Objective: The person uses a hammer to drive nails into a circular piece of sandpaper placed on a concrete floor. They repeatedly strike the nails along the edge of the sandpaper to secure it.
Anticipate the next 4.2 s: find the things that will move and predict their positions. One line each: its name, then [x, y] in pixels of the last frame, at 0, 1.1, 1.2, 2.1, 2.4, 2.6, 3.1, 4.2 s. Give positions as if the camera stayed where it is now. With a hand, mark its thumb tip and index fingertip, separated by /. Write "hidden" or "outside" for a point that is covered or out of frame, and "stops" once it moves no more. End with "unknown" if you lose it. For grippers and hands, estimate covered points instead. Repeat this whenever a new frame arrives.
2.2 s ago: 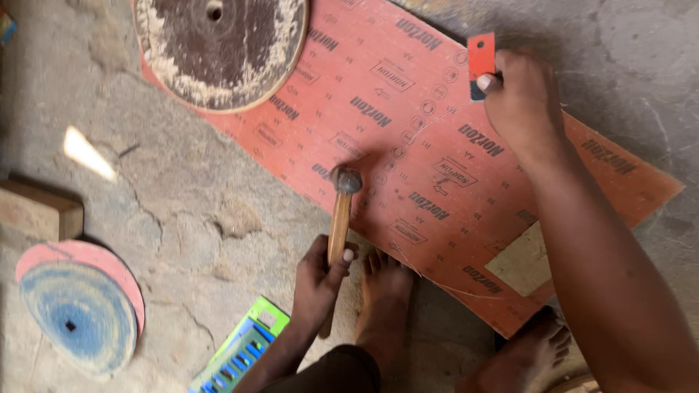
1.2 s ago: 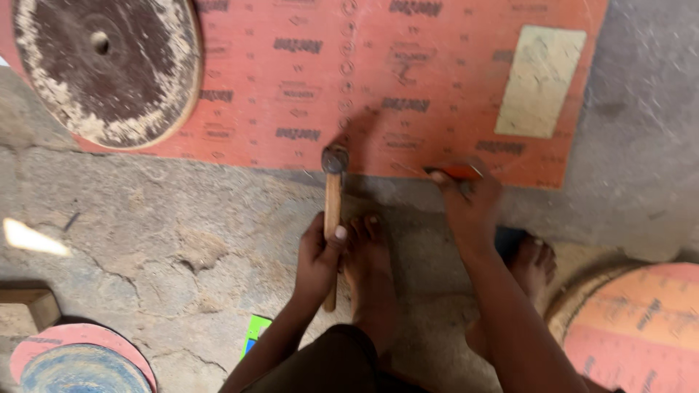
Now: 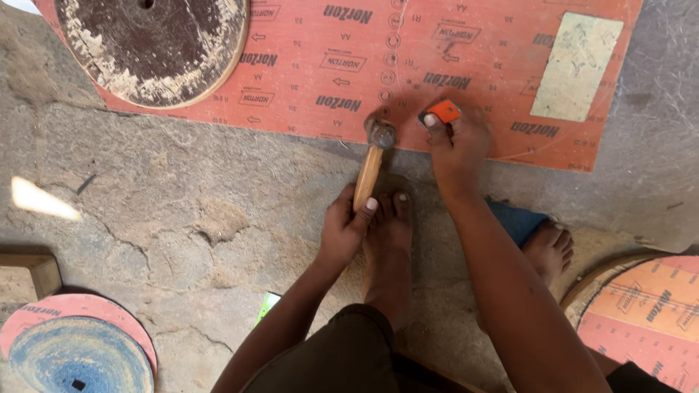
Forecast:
wooden-handled hammer: [370, 172] [384, 162] [404, 159] [362, 188] [364, 188] [364, 186] [361, 188] [382, 154]
orange cutting blade: [440, 114] [412, 118] [414, 115] [426, 96] [434, 96] [430, 95] [429, 98] [415, 117]
left hand: [372, 200]/[371, 193] [351, 206]/[370, 219] [354, 246]/[379, 225] [344, 205]/[355, 226] [350, 208]/[360, 231] [350, 211]/[360, 231] [348, 212]/[354, 238] [353, 191]/[356, 222]
right hand: [423, 117]/[435, 124] [408, 114]/[414, 112] [410, 113]/[415, 111] [416, 100]/[428, 97] [420, 97]/[428, 97] [418, 99]/[428, 98] [417, 102]/[425, 104] [412, 120]/[418, 113]

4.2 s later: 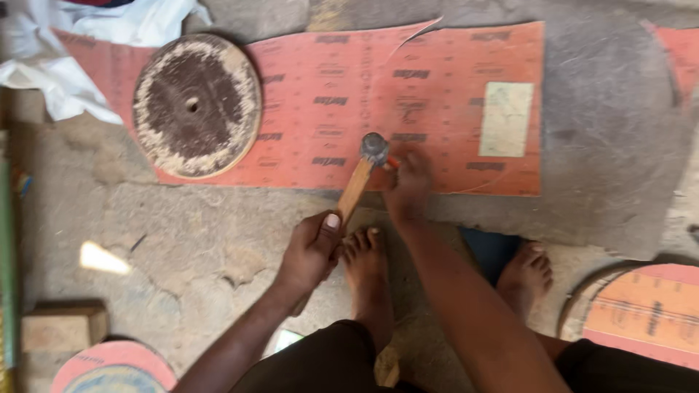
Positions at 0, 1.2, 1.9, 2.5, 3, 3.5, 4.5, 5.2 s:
wooden-handled hammer: [356, 188] [343, 202] [357, 189] [347, 211] [348, 214] [340, 178] [337, 203] [342, 206]
orange cutting blade: [392, 163] [384, 148] [389, 148] [394, 147] [392, 149] [392, 164] [395, 142] [392, 144]
left hand: [335, 216]/[340, 242] [331, 225]/[339, 247] [338, 210]/[355, 226] [335, 231]/[342, 251] [335, 233]/[340, 252] [317, 211]/[337, 220] [326, 222]/[338, 244] [331, 226]/[339, 245]
right hand: [390, 165]/[395, 160] [379, 151]/[387, 143] [395, 156]/[397, 144] [382, 149]/[392, 156] [381, 151]/[390, 153] [382, 160]/[389, 156] [383, 142]/[393, 155] [383, 144]/[390, 150]

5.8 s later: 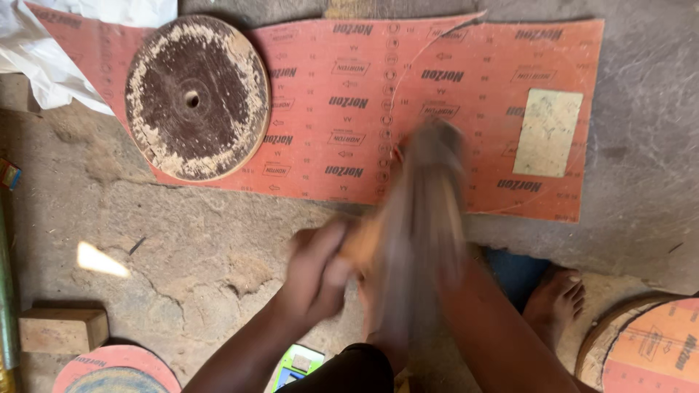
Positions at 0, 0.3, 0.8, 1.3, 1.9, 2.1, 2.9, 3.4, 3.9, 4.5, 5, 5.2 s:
wooden-handled hammer: [388, 224] [334, 174] [343, 207] [348, 207] [348, 209] [352, 196] [368, 179] [349, 167] [334, 207] [340, 207] stops
orange cutting blade: [396, 155] [401, 145] [407, 140] [411, 144] [407, 145] [402, 146] [397, 145] [394, 145] [411, 133] [410, 130] [408, 136] [402, 137]
left hand: [345, 225]/[364, 222] [320, 209]/[338, 232] [333, 231]/[346, 251] [337, 231]/[345, 253] [336, 229]/[345, 251] [335, 224]/[347, 245] [336, 215]/[345, 230] [332, 199]/[342, 220] [325, 226]/[334, 250] stops
right hand: [395, 151]/[402, 149] [396, 147]/[404, 155] [395, 143]/[409, 166] [398, 143]/[407, 156] [397, 144]/[402, 151] [394, 147]/[401, 151] [390, 147]/[395, 139] [389, 144]/[396, 149] [400, 138]/[398, 148] [398, 132]/[399, 149] [395, 135]/[401, 145] [389, 134]/[396, 142]

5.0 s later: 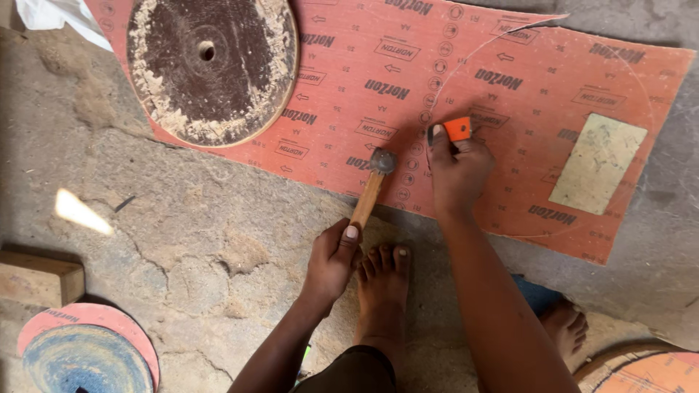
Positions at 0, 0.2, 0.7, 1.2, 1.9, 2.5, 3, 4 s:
wooden-handled hammer: [369, 198] [369, 197] [382, 183] [395, 141] [366, 183] [365, 186] [366, 186] [410, 157]
orange cutting blade: [452, 130] [447, 131] [435, 125] [438, 117] [458, 103] [454, 109] stops
left hand: [355, 219]/[359, 246] [354, 218]/[359, 244] [365, 206]/[369, 229] [373, 175]/[379, 201] [353, 207]/[362, 233] [354, 210]/[362, 234] [352, 211]/[360, 235] [383, 194]/[389, 224]
right hand: [438, 126]/[442, 139] [432, 125]/[438, 135] [429, 127]/[435, 135] [434, 118]/[439, 125] [445, 100]/[438, 121] [441, 105]/[436, 121] [439, 106]/[434, 123] [441, 106]/[444, 127]

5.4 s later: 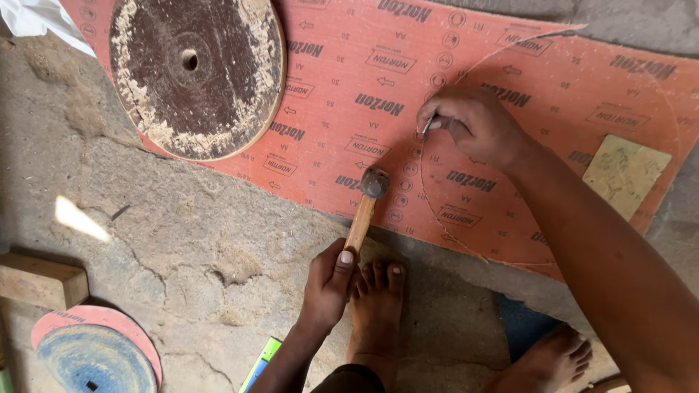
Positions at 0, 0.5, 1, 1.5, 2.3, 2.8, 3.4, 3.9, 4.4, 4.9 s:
wooden-handled hammer: [363, 222] [359, 224] [408, 260] [338, 233] [358, 278] [402, 269] [372, 218] [373, 223] [368, 218] [447, 247]
orange cutting blade: [427, 123] [427, 128] [423, 132] [453, 121] outside [547, 301] outside [687, 156] [689, 146] [678, 153]
rounded red sandpaper piece with pale label: [546, 147] [546, 147] [546, 147] [564, 142] [593, 173] [549, 214] [632, 266] stops
left hand: [348, 247]/[355, 269] [347, 249]/[354, 271] [369, 271]/[378, 255] [328, 263]/[336, 285] [349, 309]/[345, 316] [394, 295]/[382, 299] [373, 239]/[381, 246] [375, 239]/[381, 254] [372, 239]/[378, 248] [422, 267]/[408, 290]
right hand: [448, 121]/[424, 124] [448, 120]/[423, 130] [430, 135]/[419, 125] [456, 126]/[458, 124] outside [563, 302]/[545, 293] outside [681, 156]/[684, 151] [685, 154]/[690, 148] [678, 155]/[679, 153]

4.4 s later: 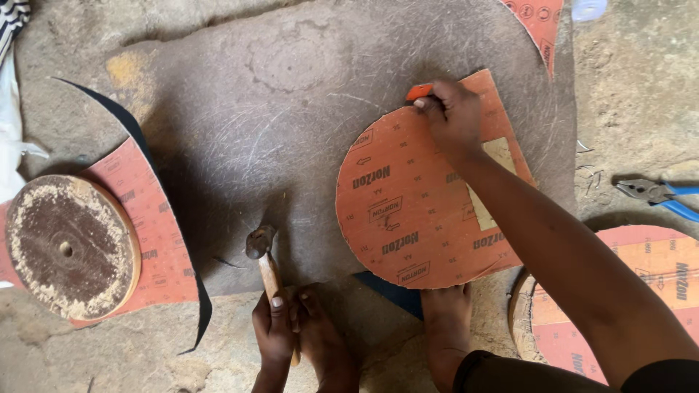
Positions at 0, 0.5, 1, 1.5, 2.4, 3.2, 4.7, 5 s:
wooden-handled hammer: [269, 278] [294, 274] [406, 149] [425, 147] [368, 178] [393, 150] [387, 170] [409, 123]
orange cutting blade: [421, 93] [415, 102] [410, 103] [406, 103] [429, 101] hidden [437, 105] hidden
left hand: [276, 293]/[297, 293] [272, 302]/[284, 322] [392, 182]/[400, 199] [399, 187]/[406, 198] [364, 194]/[379, 213] [375, 190]/[399, 189] [379, 187]/[392, 212] [405, 209]/[426, 193]
right hand: [425, 98]/[420, 94] [418, 104]/[414, 103] [419, 107]/[414, 101] [422, 104]/[420, 100] [428, 104]/[425, 101] [436, 114]/[430, 109] [442, 113]/[438, 108] [442, 116]/[444, 114]

